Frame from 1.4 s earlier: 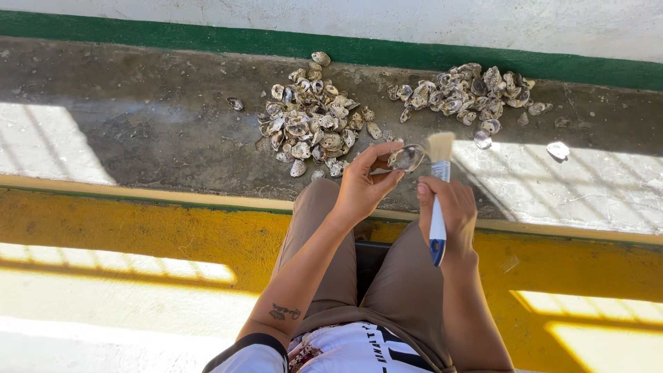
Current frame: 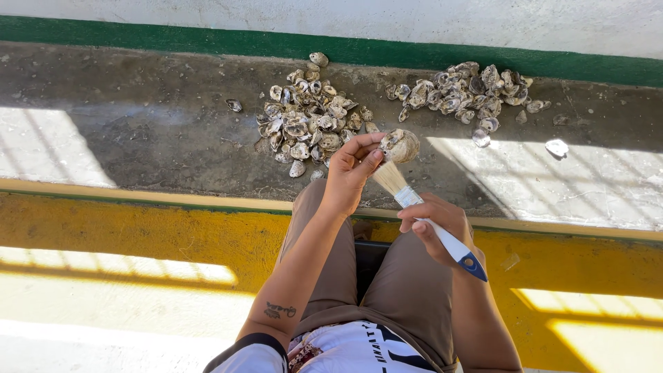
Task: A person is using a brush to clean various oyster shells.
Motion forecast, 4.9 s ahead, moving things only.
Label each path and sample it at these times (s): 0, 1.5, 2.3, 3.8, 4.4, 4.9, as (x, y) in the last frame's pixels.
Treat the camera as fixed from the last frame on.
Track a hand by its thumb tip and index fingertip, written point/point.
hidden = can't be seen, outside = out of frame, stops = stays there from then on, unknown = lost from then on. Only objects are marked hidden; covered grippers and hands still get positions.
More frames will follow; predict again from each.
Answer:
paintbrush with white and blue handle: (427, 220) (434, 210) (437, 215) (471, 202) (478, 200) (470, 200)
left hand: (378, 154)/(382, 137) (383, 161)/(394, 146) (383, 155)/(387, 141) (379, 157)/(383, 145) (387, 164)/(389, 146) (387, 167)/(390, 149)
right hand: (419, 222)/(407, 214) (415, 208)/(406, 202) (432, 209)/(421, 205) (457, 189)/(448, 186) (477, 188)/(481, 175) (472, 191)/(474, 176)

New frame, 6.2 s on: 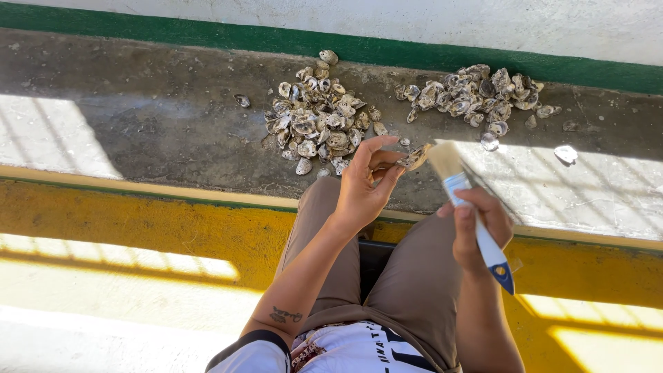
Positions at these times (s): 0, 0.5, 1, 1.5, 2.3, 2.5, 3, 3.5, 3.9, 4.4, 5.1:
paintbrush with white and blue handle: (469, 214) (435, 219) (425, 205) (452, 190) (449, 125) (450, 144) (455, 171) (451, 220) (459, 219) (441, 233) (476, 211)
tan oyster shell: (416, 157) (405, 149) (391, 154) hidden hidden hidden hidden hidden hidden hidden hidden
whitish oyster shell: (443, 100) (443, 100) (443, 100) (443, 100) (433, 129) (431, 136) (425, 153) (413, 159) (411, 172) (413, 169) (416, 160)
left hand: (400, 170)/(392, 142) (386, 164)/(374, 137) (377, 166)/(367, 144) (346, 170)/(340, 154) (354, 210)/(351, 198) (351, 216)/(349, 207) (399, 171)/(400, 159) (407, 166)/(409, 162) (404, 170)/(406, 166) (402, 166)/(403, 171) (406, 167)/(414, 160)
right hand: (471, 200)/(467, 190) (432, 212)/(426, 202) (412, 205)/(411, 198) (440, 179)/(437, 174) (439, 126)/(442, 122) (442, 136)/(445, 137) (437, 170)/(449, 162) (442, 213)/(435, 214) (449, 206)/(444, 205) (431, 228)/(425, 229) (468, 203)/(447, 204)

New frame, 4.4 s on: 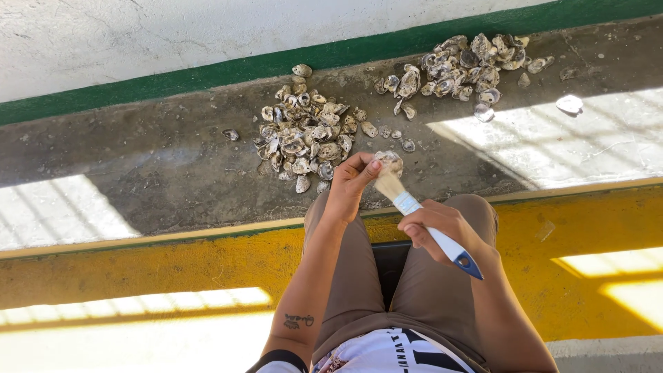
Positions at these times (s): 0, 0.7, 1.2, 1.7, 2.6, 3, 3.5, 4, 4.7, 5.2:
paintbrush with white and blue handle: (426, 224) (453, 194) (471, 185) (428, 225) (417, 218) (419, 213) (407, 219) (404, 219) (435, 209) (448, 179)
whitish oyster shell: (387, 164) (383, 157) (385, 161) (381, 160) (376, 158) (369, 154) (370, 151) (374, 153) (381, 155) (404, 164)
left hand: (377, 164)/(380, 168) (377, 165)/(382, 156) (366, 167)/(373, 159) (375, 171)/(375, 161) (366, 166)/(364, 162) (356, 162)/(355, 158) (357, 159)/(358, 152) (360, 160)/(361, 153) (368, 162)/(370, 155) (388, 172)/(391, 172)
right hand: (413, 221)/(409, 223) (442, 188)/(424, 192) (462, 169)/(447, 175) (416, 219)/(403, 223) (411, 218)/(399, 209) (407, 206)/(401, 198) (397, 218)/(389, 211) (387, 217)/(384, 213) (411, 198)/(408, 196) (409, 179)/(430, 171)

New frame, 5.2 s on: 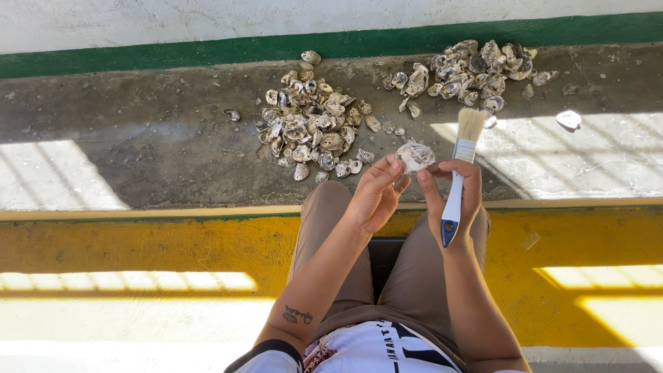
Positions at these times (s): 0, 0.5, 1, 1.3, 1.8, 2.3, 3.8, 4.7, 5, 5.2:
paintbrush with white and blue handle: (459, 176) (469, 171) (436, 216) (467, 187) (457, 190) (446, 205) (423, 205) (428, 199) (453, 180) (442, 195)
whitish oyster shell: (415, 156) (421, 169) (396, 153) (390, 149) (385, 142) (387, 144) (390, 148) (382, 144) stops
left hand: (396, 164)/(399, 163) (417, 182)/(420, 145) (392, 160)/(393, 153) (385, 156)/(391, 147) (378, 152)/(379, 154) (382, 156)/(388, 145) (382, 162)/(385, 144) (380, 156)/(380, 140) stops
right hand: (420, 173)/(441, 166) (436, 176)/(458, 162) (418, 214)/(415, 210) (451, 178)/(443, 178) (446, 180)/(439, 180) (442, 195)/(432, 198) (406, 208)/(402, 205) (419, 194)/(410, 193) (437, 173)/(427, 176) (442, 186)/(429, 186)

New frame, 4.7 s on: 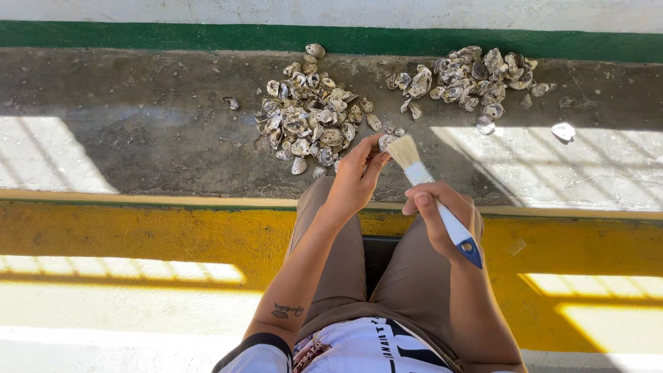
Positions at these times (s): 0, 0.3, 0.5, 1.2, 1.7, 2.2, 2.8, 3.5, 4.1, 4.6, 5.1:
paintbrush with white and blue handle: (434, 200) (459, 184) (449, 197) (448, 199) (452, 201) (464, 209) (428, 207) (404, 208) (400, 212) (392, 216) (453, 208)
whitish oyster shell: (390, 143) (395, 148) (391, 147) (378, 149) (380, 151) (386, 152) (378, 147) (379, 131) (382, 142) (370, 163) hidden
left hand: (387, 155)/(387, 139) (386, 156)/(388, 138) (387, 160)/(390, 137) (375, 155)/(382, 142) (383, 157)/(389, 147) (393, 161)/(393, 147) (385, 160)/(383, 145) (377, 144)/(381, 138) (372, 146)/(383, 148) (367, 164)/(371, 167) (329, 160)/(344, 158)
right hand: (427, 195)/(416, 194) (444, 175)/(433, 178) (450, 188)/(436, 187) (440, 184)/(430, 186) (444, 188)/(432, 189) (462, 203)/(447, 202) (417, 201)/(411, 200) (382, 210)/(384, 206) (381, 211)/(382, 207) (380, 218)/(381, 215) (440, 204)/(436, 205)

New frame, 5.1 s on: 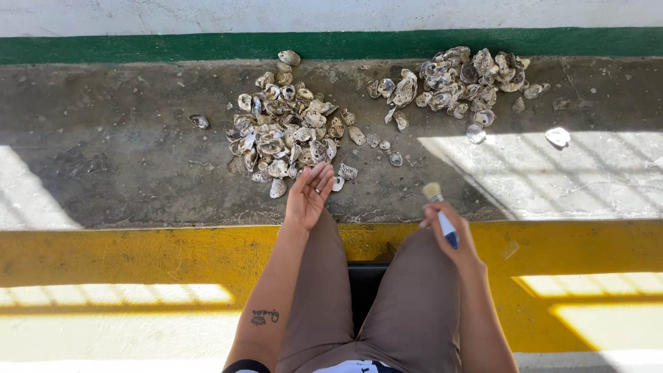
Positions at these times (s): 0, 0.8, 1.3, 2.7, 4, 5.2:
paintbrush with white and blue handle: (441, 214) (479, 133) (462, 152) (440, 257) (429, 267) (459, 238)
cream oyster shell: hidden hidden (448, 146) (393, 189) (388, 181) (393, 188)
left hand: (306, 168)/(323, 164) (299, 188)/(312, 181) (320, 195)/(326, 187) (383, 204)/(385, 198) (372, 188)/(375, 190) (376, 193)/(377, 187)
right hand: (427, 211)/(423, 211) (466, 132)/(472, 131) (444, 154)/(453, 149) (442, 252)/(419, 245) (434, 271)/(408, 260) (444, 234)/(432, 225)

